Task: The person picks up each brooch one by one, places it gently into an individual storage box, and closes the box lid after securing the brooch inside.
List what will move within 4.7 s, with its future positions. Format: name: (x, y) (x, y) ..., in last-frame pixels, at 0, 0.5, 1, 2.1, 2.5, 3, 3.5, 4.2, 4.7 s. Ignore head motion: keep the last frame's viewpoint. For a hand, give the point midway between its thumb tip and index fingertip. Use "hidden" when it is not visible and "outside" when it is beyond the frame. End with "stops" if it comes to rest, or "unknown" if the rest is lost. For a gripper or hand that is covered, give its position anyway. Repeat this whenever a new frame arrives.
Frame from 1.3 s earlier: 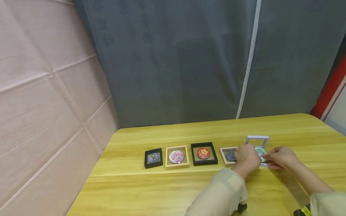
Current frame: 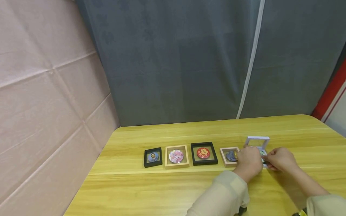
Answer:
left hand: (258, 161) (258, 161) (255, 146) (257, 146) (259, 149) (259, 155) (258, 156) (258, 161) (259, 162)

